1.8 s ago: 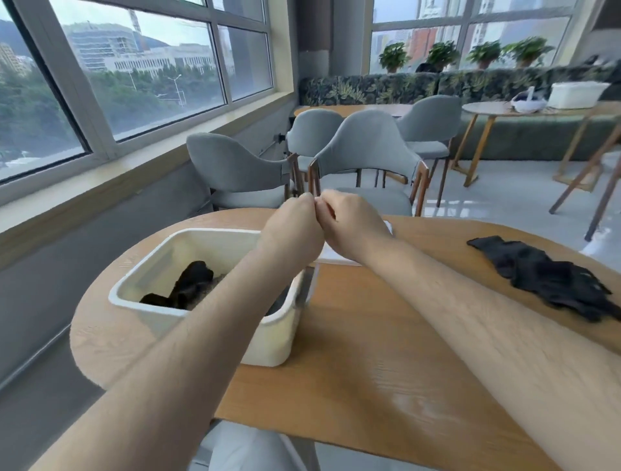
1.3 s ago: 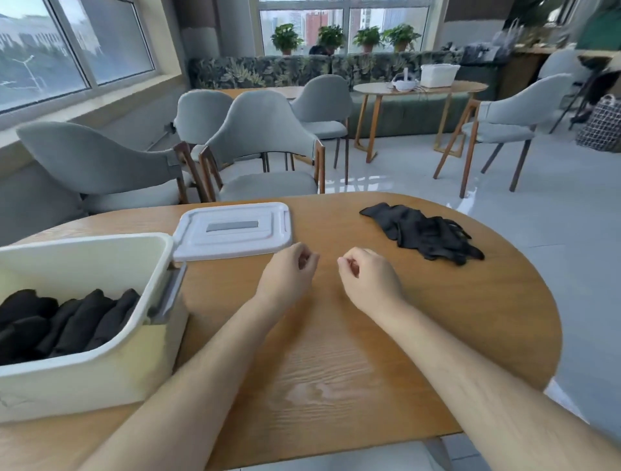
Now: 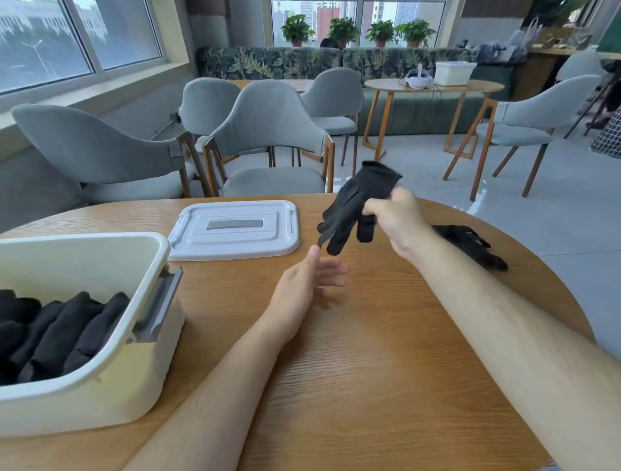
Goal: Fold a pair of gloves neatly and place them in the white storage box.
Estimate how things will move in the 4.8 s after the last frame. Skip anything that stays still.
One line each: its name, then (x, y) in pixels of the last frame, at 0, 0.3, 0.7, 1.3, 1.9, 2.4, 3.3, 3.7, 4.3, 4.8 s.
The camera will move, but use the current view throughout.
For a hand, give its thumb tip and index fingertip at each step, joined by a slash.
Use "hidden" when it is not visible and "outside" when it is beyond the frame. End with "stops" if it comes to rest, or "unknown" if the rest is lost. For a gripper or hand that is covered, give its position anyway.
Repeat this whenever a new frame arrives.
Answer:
black knit glove: (355, 204) (320, 276) (307, 295) (271, 321) (284, 317) (298, 310) (298, 310) (298, 310) (261, 325) (262, 329)
black knit glove: (468, 243) (468, 243) (468, 243) (468, 243) (468, 243) (468, 243) (398, 287) (387, 288) (270, 303) (269, 310)
left hand: (315, 247)/(340, 263) (302, 266)/(317, 273) (308, 287)/(285, 268) (264, 290)/(268, 291) (274, 318)/(285, 305) (298, 315)/(303, 299) (358, 290)/(360, 284) (278, 314)/(284, 306) (277, 339)/(264, 315) (277, 346)/(260, 325)
right hand: (365, 209)/(363, 196) (352, 281)/(329, 268) (325, 280)/(347, 281) (287, 352)/(266, 334) (295, 349)/(277, 327) (406, 280)/(403, 264) (369, 300)/(378, 300) (383, 296)/(415, 277) (292, 319)/(282, 312) (286, 340)/(275, 335)

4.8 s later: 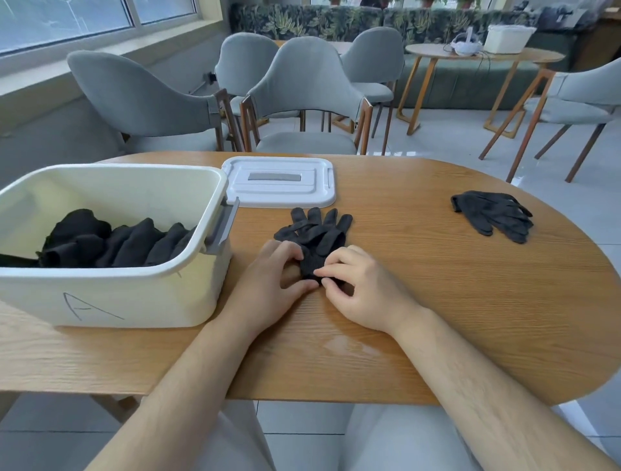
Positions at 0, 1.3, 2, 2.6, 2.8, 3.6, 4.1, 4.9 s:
black knit glove: (312, 254) (314, 254) (312, 254) (313, 242) (319, 243) (317, 248) (318, 254) (321, 255)
left hand: (317, 281)/(302, 261) (318, 279)/(308, 280) (318, 279)/(309, 279) (315, 280)/(305, 280) (313, 270)/(304, 279) (320, 283)/(315, 267) (323, 277)/(314, 249) (314, 280)/(313, 255)
right hand: (326, 276)/(315, 272) (304, 232)/(289, 223) (298, 227)/(284, 217) (349, 218)/(340, 208) (340, 230)/(336, 215) (323, 278)/(319, 259) (335, 267)/(328, 259) (336, 268)/(328, 256)

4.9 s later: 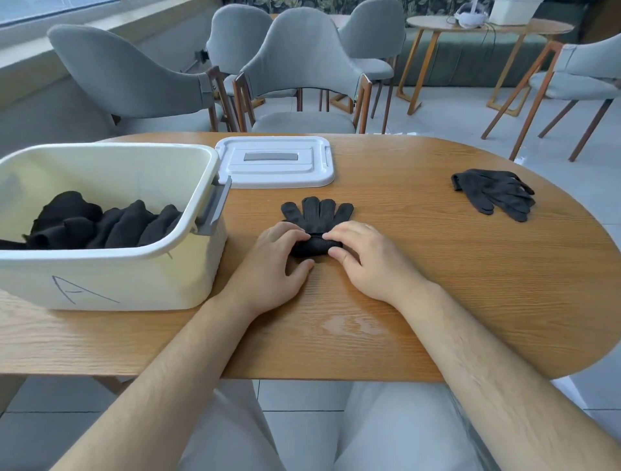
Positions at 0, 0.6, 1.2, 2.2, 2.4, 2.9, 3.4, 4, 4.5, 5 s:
black knit glove: (316, 235) (322, 234) (326, 237) (349, 206) (338, 170) (154, 118) (94, 166) (76, 215) (89, 211) (99, 219)
black knit glove: (316, 231) (322, 232) (326, 235) (352, 204) (341, 168) (158, 112) (98, 161) (77, 211) (91, 206) (101, 215)
left hand: (311, 261)/(309, 236) (317, 226)/(308, 222) (307, 241)/(318, 226) (335, 221)/(339, 206) (332, 199)/(327, 169) (104, 117)/(87, 71) (74, 167)/(93, 169) (74, 225)/(54, 210) (78, 205)/(63, 211) (260, 93)/(258, 122)
right hand: (333, 249)/(325, 237) (333, 232)/(334, 229) (344, 234)/(335, 227) (350, 200)/(357, 194) (336, 173)/(338, 158) (185, 104)/(190, 81) (124, 163)/(119, 144) (94, 219)/(90, 207) (91, 203)/(107, 204) (274, 113)/(272, 145)

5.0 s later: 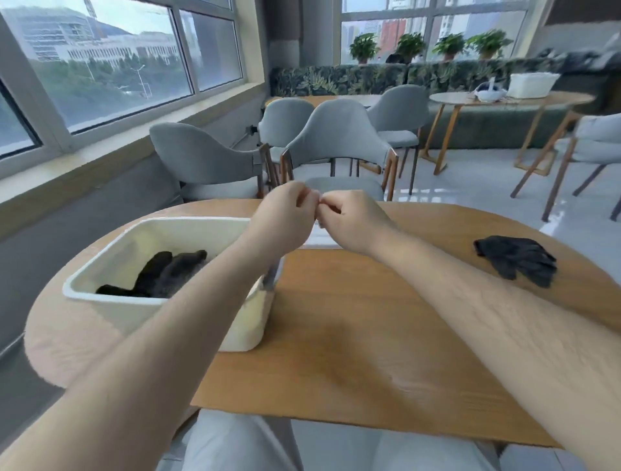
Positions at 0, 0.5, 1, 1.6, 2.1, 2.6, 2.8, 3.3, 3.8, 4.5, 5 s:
black knit glove: (520, 259) (520, 259) (520, 259) (473, 248) (445, 251) (420, 244) (391, 244) (384, 251) (362, 258) (365, 275) (387, 248)
black knit glove: (515, 256) (515, 256) (515, 256) (471, 246) (444, 247) (418, 240) (386, 236) (382, 240) (431, 238) (447, 256) (447, 256)
left hand: (310, 190)/(306, 209) (396, 259)/(392, 279) (380, 259)/(380, 273) (378, 258)/(381, 272) (378, 260)/(382, 273) (378, 259)/(385, 263) (385, 256)/(388, 248) (376, 247)/(379, 256) (339, 251)/(341, 257) (361, 285)/(348, 287) (332, 259)/(349, 270)
right hand: (319, 204)/(317, 227) (399, 266)/(396, 285) (452, 257)/(450, 252) (485, 252)/(485, 254) (435, 265)/(436, 246) (433, 242)/(433, 239) (406, 251)/(404, 245) (396, 260)/(397, 257) (449, 250)/(451, 250) (362, 283)/(374, 289) (376, 251)/(377, 242)

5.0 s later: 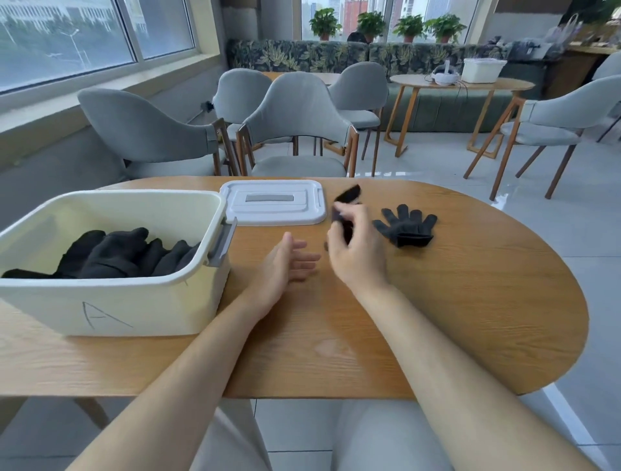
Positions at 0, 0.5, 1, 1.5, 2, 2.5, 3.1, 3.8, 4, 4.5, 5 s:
black knit glove: (344, 214) (314, 268) (323, 268) (321, 260) (321, 260) (321, 260) (321, 260) (321, 260) (321, 260) (318, 269) (316, 280)
black knit glove: (408, 227) (408, 227) (408, 227) (405, 222) (403, 238) (386, 249) (373, 242) (312, 270) (315, 268) (317, 264) (314, 273)
left hand: (291, 231)/(310, 244) (295, 258)/(276, 233) (322, 272)/(328, 260) (327, 286)/(324, 256) (361, 269)/(367, 257) (338, 263)/(342, 247) (312, 291)/(310, 269) (313, 302)/(301, 276) (314, 303)/(301, 276) (310, 306)/(306, 288) (307, 297)/(314, 289)
right hand: (336, 221)/(337, 212) (302, 311)/(303, 305) (324, 305)/(306, 295) (397, 252)/(401, 230) (407, 260)/(396, 253) (378, 272)/(372, 253) (375, 250)/(375, 234) (332, 289)/(321, 282) (337, 288)/(328, 284) (321, 287)/(323, 297) (296, 255)/(301, 262)

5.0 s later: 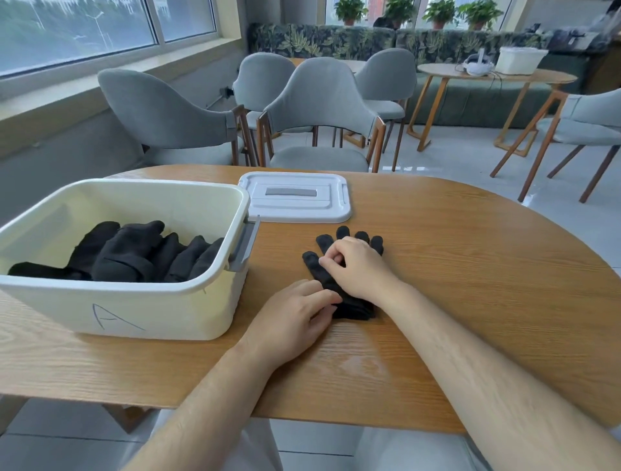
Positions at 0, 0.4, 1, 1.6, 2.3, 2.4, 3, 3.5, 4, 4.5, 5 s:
black knit glove: (345, 289) (345, 290) (342, 290) (339, 278) (344, 273) (352, 272) (352, 272) (349, 268) (345, 271) stops
black knit glove: (342, 280) (341, 282) (337, 281) (337, 272) (343, 266) (348, 267) (353, 268) (349, 263) stops
left hand: (334, 306)/(341, 297) (333, 307)/(341, 301) (334, 310)/(334, 307) (342, 313)/(333, 310) (345, 312)/(337, 309) (341, 283)/(340, 283) (356, 276)/(353, 252) (364, 309)/(368, 299) (345, 319)/(342, 297) (337, 284)/(335, 273) (336, 288)/(337, 272)
right hand: (321, 258)/(326, 266) (309, 262)/(323, 263) (305, 261)/(317, 261) (320, 235)/(330, 239) (368, 215)/(369, 217) (360, 227)/(367, 229) (378, 226)/(382, 224) (382, 236)/(382, 232) (357, 303)/(349, 287) (361, 280)/(356, 270) (352, 292)/(350, 275)

